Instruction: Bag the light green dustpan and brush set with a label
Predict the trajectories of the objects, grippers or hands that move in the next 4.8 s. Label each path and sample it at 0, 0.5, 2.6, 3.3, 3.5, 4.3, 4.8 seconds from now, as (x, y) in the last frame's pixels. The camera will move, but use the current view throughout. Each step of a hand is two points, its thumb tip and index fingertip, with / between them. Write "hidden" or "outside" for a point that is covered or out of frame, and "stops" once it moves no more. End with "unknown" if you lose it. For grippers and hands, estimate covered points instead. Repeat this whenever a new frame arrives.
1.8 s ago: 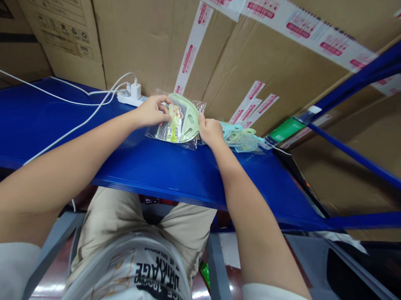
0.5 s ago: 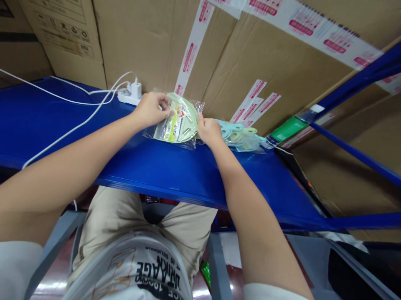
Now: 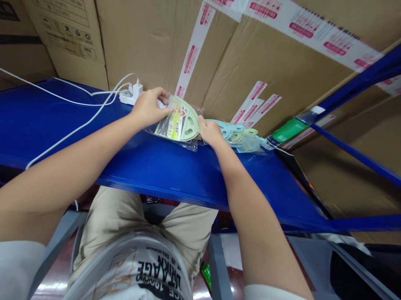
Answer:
light green dustpan and brush set in clear bag: (184, 122) (185, 126) (184, 133) (185, 130) stops
yellow and white paper label: (177, 123) (178, 126) (175, 132) (177, 129) (179, 126) (176, 129) (175, 129)
left hand: (171, 112)/(169, 100) (176, 122)/(168, 108) (173, 129)/(168, 118) (173, 126)/(168, 115) (173, 121)/(170, 109) (174, 118)/(168, 107) (174, 118)/(169, 111)

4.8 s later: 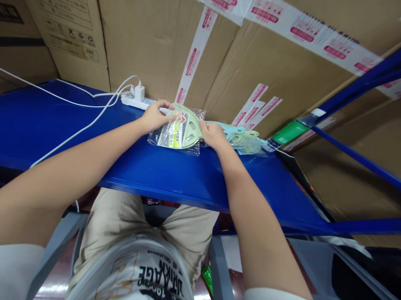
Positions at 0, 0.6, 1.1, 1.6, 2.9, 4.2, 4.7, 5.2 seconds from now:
light green dustpan and brush set in clear bag: (185, 130) (185, 130) (185, 130) (184, 130) (187, 128) (191, 123) (191, 121) (188, 124)
yellow and white paper label: (177, 131) (176, 131) (176, 131) hidden (178, 130) (185, 123) (185, 121) (184, 124)

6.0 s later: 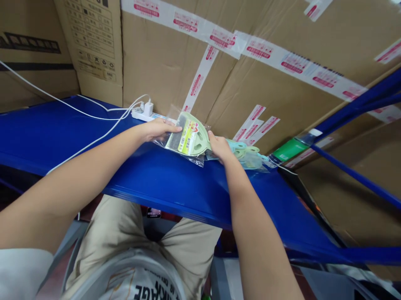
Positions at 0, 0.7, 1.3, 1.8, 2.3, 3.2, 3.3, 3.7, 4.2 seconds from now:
light green dustpan and brush set in clear bag: (191, 137) hidden hidden hidden (72, 113) stops
yellow and white paper label: (188, 137) hidden hidden hidden hidden (69, 107) stops
light blue dustpan and brush set in clear bag: (233, 148) (233, 148) (233, 148) (233, 148) (233, 148) (211, 148) (210, 148) (204, 148) (196, 148)
yellow and white paper label: hidden (199, 146) (199, 146) (199, 146) (199, 146) (194, 146) (194, 146) (189, 144) (186, 141)
right hand: (205, 132)/(205, 146) (219, 133)/(214, 137) (215, 136)/(212, 140) (216, 136)/(210, 140) (228, 141)/(227, 140) (222, 141)/(223, 144) (222, 143)/(222, 147) (221, 144)/(220, 145) (206, 142)/(207, 150)

